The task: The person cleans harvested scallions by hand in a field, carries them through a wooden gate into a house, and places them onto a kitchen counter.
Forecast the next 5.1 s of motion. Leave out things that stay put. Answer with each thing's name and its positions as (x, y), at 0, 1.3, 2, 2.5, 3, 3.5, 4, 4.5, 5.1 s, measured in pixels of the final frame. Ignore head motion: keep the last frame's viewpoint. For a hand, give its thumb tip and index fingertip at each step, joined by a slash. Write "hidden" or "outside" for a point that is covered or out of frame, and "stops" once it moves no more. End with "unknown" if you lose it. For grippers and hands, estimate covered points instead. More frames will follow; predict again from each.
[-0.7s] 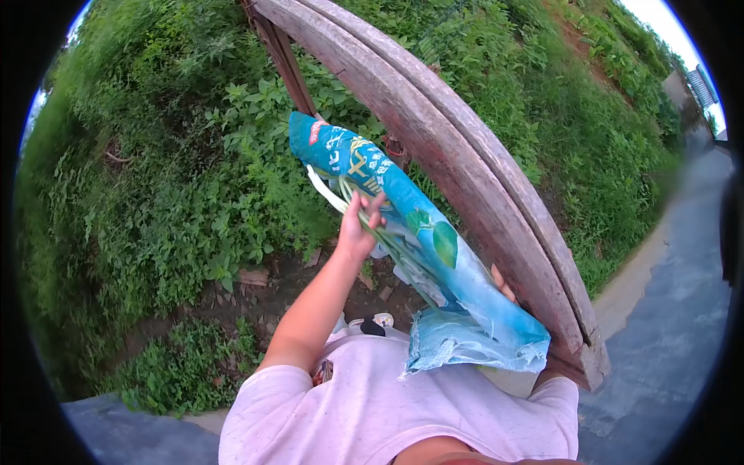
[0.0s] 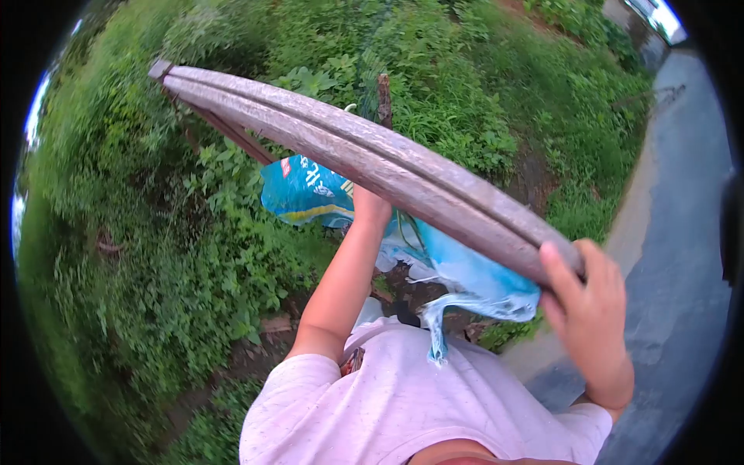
bunch of scallions: (398, 216) (279, 155) (273, 142) (304, 156) (271, 188) (151, 270) (135, 381) (139, 419) (136, 436)
wooden gate with blue sack panel: (378, 160) (396, 164) (235, 96) (344, 111) (325, 95) (142, 182) hidden hidden hidden
left hand: (382, 160)/(386, 151) (268, 95)/(280, 90) (263, 98)/(267, 95) (310, 119)/(317, 117) (273, 159)/(287, 159) (145, 260)/(152, 259) (130, 373)/(134, 372) (135, 417)/(138, 415) (133, 434)/(135, 432)
right hand: (542, 316)/(542, 256) (521, 356)/(579, 286) (427, 394)/(463, 346) (489, 414)/(536, 384) (466, 380)/(519, 335) (189, 243)/(183, 238) (138, 318)/(138, 320) (121, 369)/(121, 373) (136, 366)/(136, 365)

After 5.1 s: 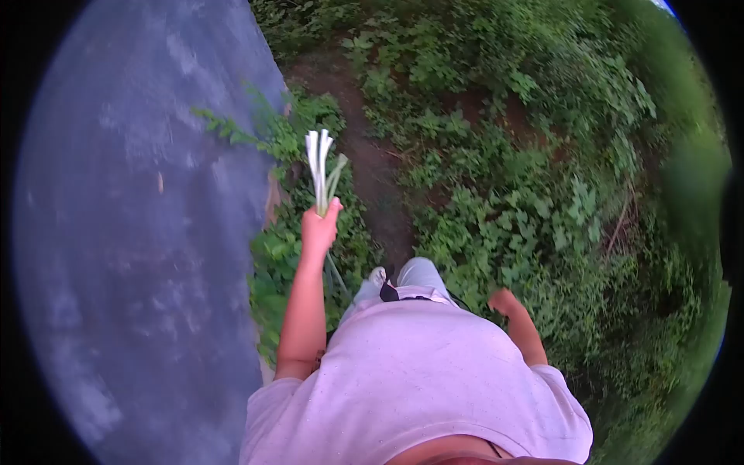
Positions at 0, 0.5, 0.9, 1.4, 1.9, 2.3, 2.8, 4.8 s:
bunch of scallions: (322, 215) (302, 59) (291, 10) (247, 7) (204, 32) (171, 50) (139, 68) (85, 120)
left hand: (337, 200)/(340, 211) (311, 49)/(313, 59) (297, 3)/(300, 8) (250, 3)/(253, 6) (203, 30)/(207, 31) (172, 47)/(175, 48) (139, 66)/(142, 66) (85, 118)/(86, 118)
right hand: (493, 309)/(494, 307) (436, 97)/(439, 99) (323, 9)/(321, 11) (295, 12)/(298, 14) (220, 11)/(223, 13) (241, 7)/(245, 6) (146, 46)/(147, 48) (90, 100)/(91, 101)

